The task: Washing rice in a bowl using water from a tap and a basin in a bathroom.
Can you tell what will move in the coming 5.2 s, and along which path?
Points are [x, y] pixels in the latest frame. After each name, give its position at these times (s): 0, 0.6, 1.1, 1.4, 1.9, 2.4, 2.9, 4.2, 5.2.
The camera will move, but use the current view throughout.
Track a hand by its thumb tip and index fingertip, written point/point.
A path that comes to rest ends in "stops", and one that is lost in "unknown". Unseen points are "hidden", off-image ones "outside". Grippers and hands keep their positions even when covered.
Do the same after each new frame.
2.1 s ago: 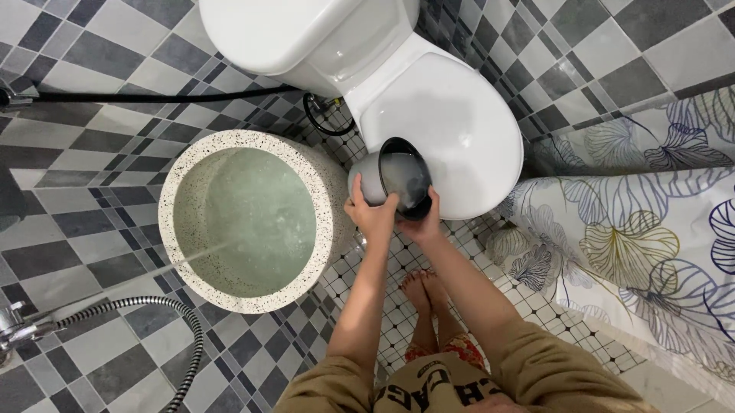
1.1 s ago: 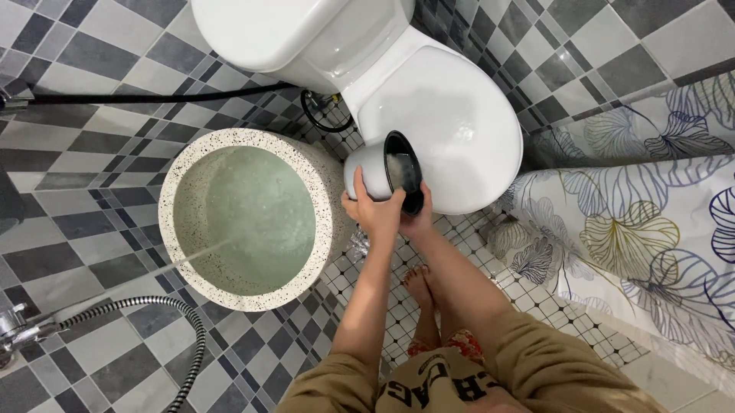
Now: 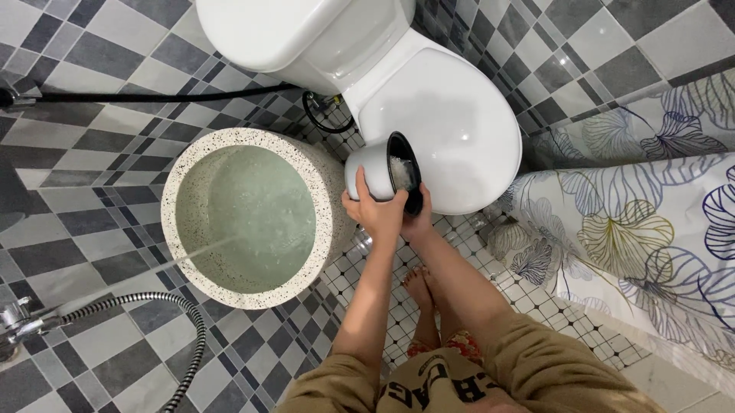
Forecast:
black and silver rice pot: [385, 173] [403, 180] [360, 216] [324, 251] [290, 275] [262, 287] [237, 268] [210, 255] [209, 240]
left hand: [401, 193]/[360, 165] [377, 206]/[351, 178] [338, 245]/[332, 217] [309, 278]/[314, 249] [279, 304]/[287, 272] [254, 328]/[247, 297] [239, 297]/[247, 267] [209, 289]/[208, 290] [210, 276]/[206, 268]
right hand: [424, 182]/[394, 176] [450, 180]/[424, 171] [398, 232]/[401, 183] [361, 273]/[357, 216] [316, 287]/[303, 243] [283, 277]/[275, 242] [240, 269]/[234, 233] [212, 218]/[216, 227] [213, 209]/[218, 206]

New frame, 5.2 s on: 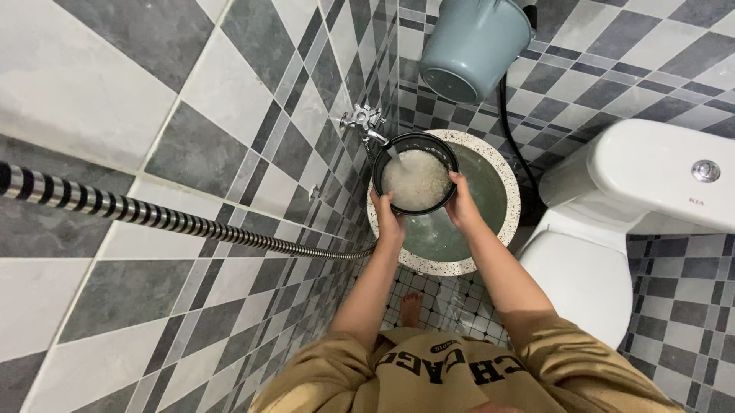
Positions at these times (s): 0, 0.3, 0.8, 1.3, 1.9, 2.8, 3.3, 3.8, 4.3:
black and silver rice pot: [415, 174] [417, 173] [418, 175] [420, 174] [423, 174] [426, 201] [436, 254] [429, 265] [426, 265]
chrome tap handle: [366, 117] [366, 117] [366, 117] [366, 117] [366, 117] [366, 117] [356, 130] stops
left hand: [390, 193]/[377, 179] [393, 190]/[379, 177] [394, 191]/[380, 177] [394, 190]/[381, 177] [398, 189]/[383, 175] [393, 211]/[385, 194] [399, 255]/[399, 232] [395, 270]/[394, 241] [392, 273]/[385, 245]
right hand: [453, 171]/[441, 166] [457, 171]/[442, 167] [457, 173]/[441, 169] [458, 174]/[441, 171] [462, 173]/[445, 170] [469, 178]/[469, 169] [352, 151]/[357, 123] [334, 136]/[356, 126] [337, 136]/[362, 126]

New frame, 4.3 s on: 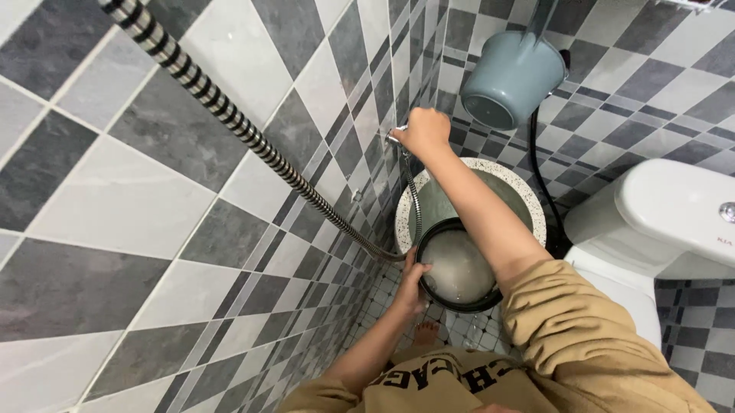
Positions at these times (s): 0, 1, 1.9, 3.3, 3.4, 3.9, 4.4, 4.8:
black and silver rice pot: [459, 264] [453, 251] [541, 296] [591, 359] [591, 358] [593, 355] [599, 370] [603, 365]
chrome tap handle: [408, 128] [420, 128] [486, 121] stops
left hand: [428, 266]/[419, 244] [422, 255]/[418, 233] [506, 284]/[506, 257] [558, 330]/[564, 302] [557, 329]/[565, 303] [562, 328]/[563, 300] [568, 342]/[573, 312] [572, 338]/[576, 310]
right hand: [392, 134]/[415, 128] [414, 116]/[431, 124] [551, 292]/[552, 282] [541, 360]/[530, 345] [546, 354]/[534, 334] [553, 346]/[558, 345] [555, 355]/[554, 339] [593, 378]/[580, 340]

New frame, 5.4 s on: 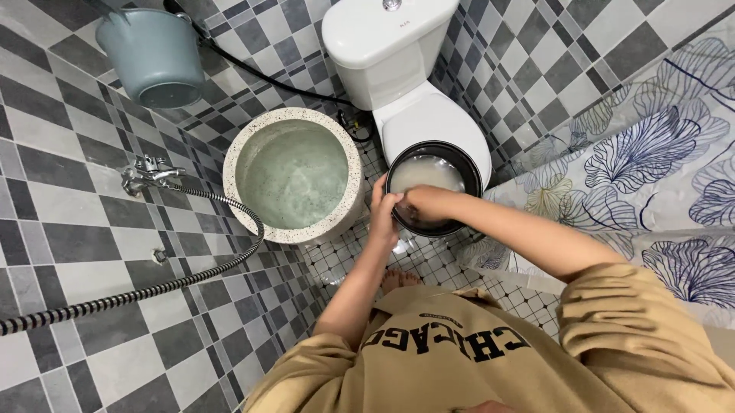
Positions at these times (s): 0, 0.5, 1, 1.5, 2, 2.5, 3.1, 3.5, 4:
right hand: [413, 216]/[405, 214] [428, 211]/[418, 188] [432, 211]/[416, 210] [447, 212]/[444, 215] [457, 212]/[455, 217] [414, 217]/[394, 203] [408, 202]/[422, 203] [417, 212]/[413, 200] [411, 207]/[404, 188]

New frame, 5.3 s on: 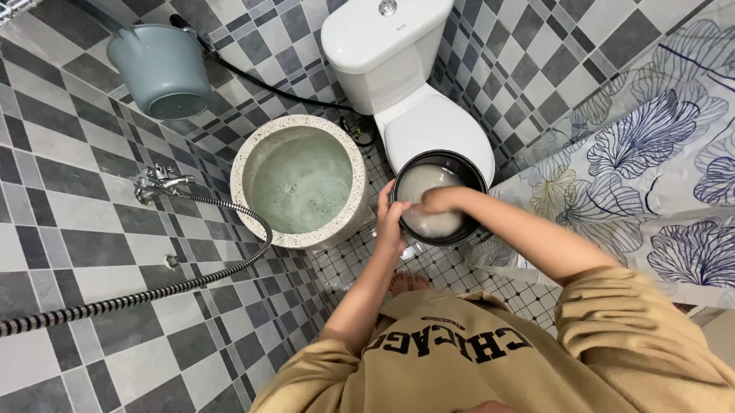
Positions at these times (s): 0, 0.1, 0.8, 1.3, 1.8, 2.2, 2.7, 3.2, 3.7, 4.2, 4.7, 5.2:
black and silver rice pot: [440, 197] [441, 198] [442, 197] [443, 195] [436, 197] [438, 198] [438, 201] [439, 199] [439, 198] [434, 199] [427, 198] [421, 194]
left hand: [407, 204]/[396, 179] [408, 205]/[397, 179] [407, 205]/[399, 179] [409, 204]/[401, 178] [400, 205]/[393, 181] [405, 205]/[393, 181] [401, 206]/[397, 182] [403, 205]/[397, 181] [400, 204]/[396, 181] [402, 206]/[393, 183] [393, 205]/[387, 181] [388, 202]/[382, 179]
right hand: [409, 208]/[424, 204] [404, 213]/[418, 209] [429, 187]/[417, 170] [411, 222]/[408, 215] [436, 191]/[426, 183] [408, 213]/[420, 204] [426, 201]/[416, 194] [416, 227]/[403, 194] [410, 223]/[400, 202] [415, 207]/[401, 196] [406, 179]/[422, 180] [425, 189]/[413, 179]

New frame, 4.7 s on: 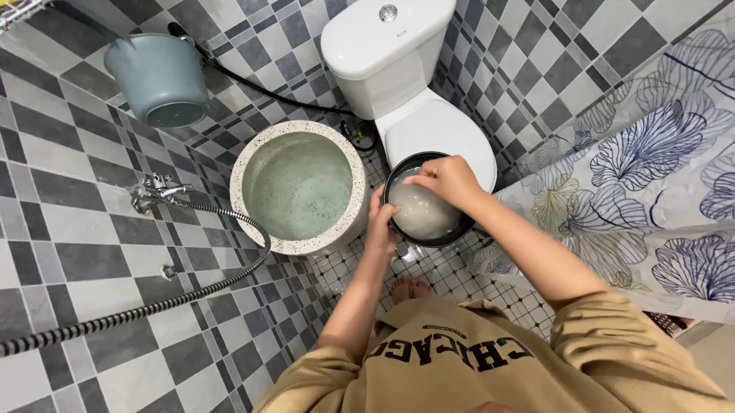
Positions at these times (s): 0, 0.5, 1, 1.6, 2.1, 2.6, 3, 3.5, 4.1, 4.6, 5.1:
black and silver rice pot: [430, 200] [424, 195] [415, 194] [415, 199] [413, 189] [411, 185] [409, 184] [409, 183] [408, 182] stops
left hand: [395, 207]/[389, 183] [391, 204]/[385, 180] [390, 209]/[379, 186] [394, 207]/[381, 191] [398, 196]/[381, 184] [405, 189]/[381, 178] [407, 189]/[382, 177] [409, 191]/[384, 174] [415, 189]/[388, 171] [418, 189]/[393, 167] [419, 188]/[394, 165]
right hand: [408, 181]/[424, 181] [428, 191]/[416, 181] [433, 196]/[427, 185] [452, 208]/[436, 205] [444, 196]/[422, 196] [442, 196]/[417, 200] [440, 196]/[413, 198] [439, 195]/[411, 195] [437, 196]/[411, 192] [436, 194]/[413, 188] [433, 192]/[410, 186]

